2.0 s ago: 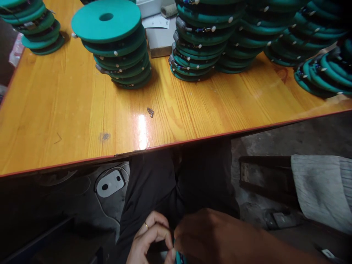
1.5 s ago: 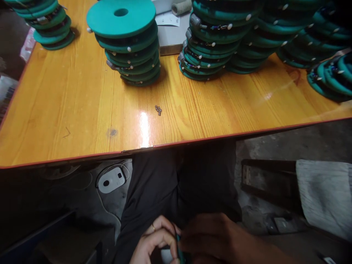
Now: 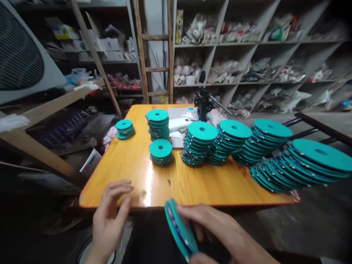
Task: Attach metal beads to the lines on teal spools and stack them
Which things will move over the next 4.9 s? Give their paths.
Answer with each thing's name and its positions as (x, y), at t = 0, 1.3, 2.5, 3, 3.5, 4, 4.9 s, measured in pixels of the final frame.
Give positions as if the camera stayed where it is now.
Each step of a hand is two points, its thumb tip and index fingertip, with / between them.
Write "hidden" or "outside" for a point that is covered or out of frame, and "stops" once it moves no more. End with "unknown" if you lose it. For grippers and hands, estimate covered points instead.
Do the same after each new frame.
teal spool with beaded line: (180, 230) (161, 147) (161, 147) (161, 147) (161, 147) (161, 147) hidden
teal spool with beaded line: (124, 125) (125, 149) (131, 175) (130, 174) (130, 178) (151, 194) (157, 143)
teal spool with beaded line: (125, 131) (125, 155) (124, 180) (128, 175) stops
teal spool with beaded line: (125, 133) (127, 158) (127, 182) (130, 179) stops
teal spool with beaded line: (126, 136) (127, 161) (118, 186) stops
left hand: (130, 195)/(133, 193) (129, 160)/(115, 136) (121, 202)/(105, 162) (111, 195)/(104, 163) (120, 188)/(119, 175) (133, 192)/(140, 182) (106, 172)/(107, 167)

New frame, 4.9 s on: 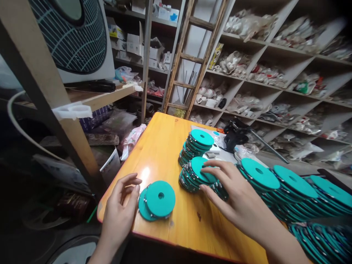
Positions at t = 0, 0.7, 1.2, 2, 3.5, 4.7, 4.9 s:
teal spool with beaded line: (161, 198) (175, 198) (194, 215) (209, 244) (206, 170) stops
teal spool with beaded line: (150, 204) (150, 204) (150, 204) (150, 204) (170, 196) (205, 202) (222, 160)
teal spool with beaded line: (144, 207) (144, 207) (144, 207) (144, 207) (149, 204) (151, 203) (154, 204)
left hand: (137, 185)/(135, 177) (151, 205)/(146, 192) (181, 224)/(196, 213) (194, 228)/(200, 226) (155, 202)/(149, 189) (192, 237)/(183, 213) (150, 196)/(146, 189)
right hand: (206, 183)/(201, 174) (178, 216)/(177, 211) (230, 236)/(240, 225) outside/(222, 245) (171, 213)/(172, 209) (218, 224)/(209, 207) (226, 178)/(221, 164)

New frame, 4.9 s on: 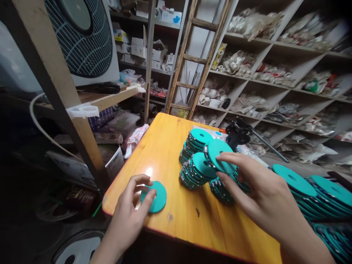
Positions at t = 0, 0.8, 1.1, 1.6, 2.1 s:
teal spool with beaded line: (220, 157) (208, 161) stops
teal spool with beaded line: (155, 197) (155, 193) (187, 223) (191, 221) (236, 167)
left hand: (151, 189)/(148, 183) (155, 205)/(148, 178) (187, 242)/(186, 210) (188, 240)/(173, 194) (168, 199)/(156, 170)
right hand: (223, 173)/(218, 160) (211, 190)/(207, 176) (201, 218)/(189, 197) (206, 253)/(191, 212) (238, 194)/(236, 170)

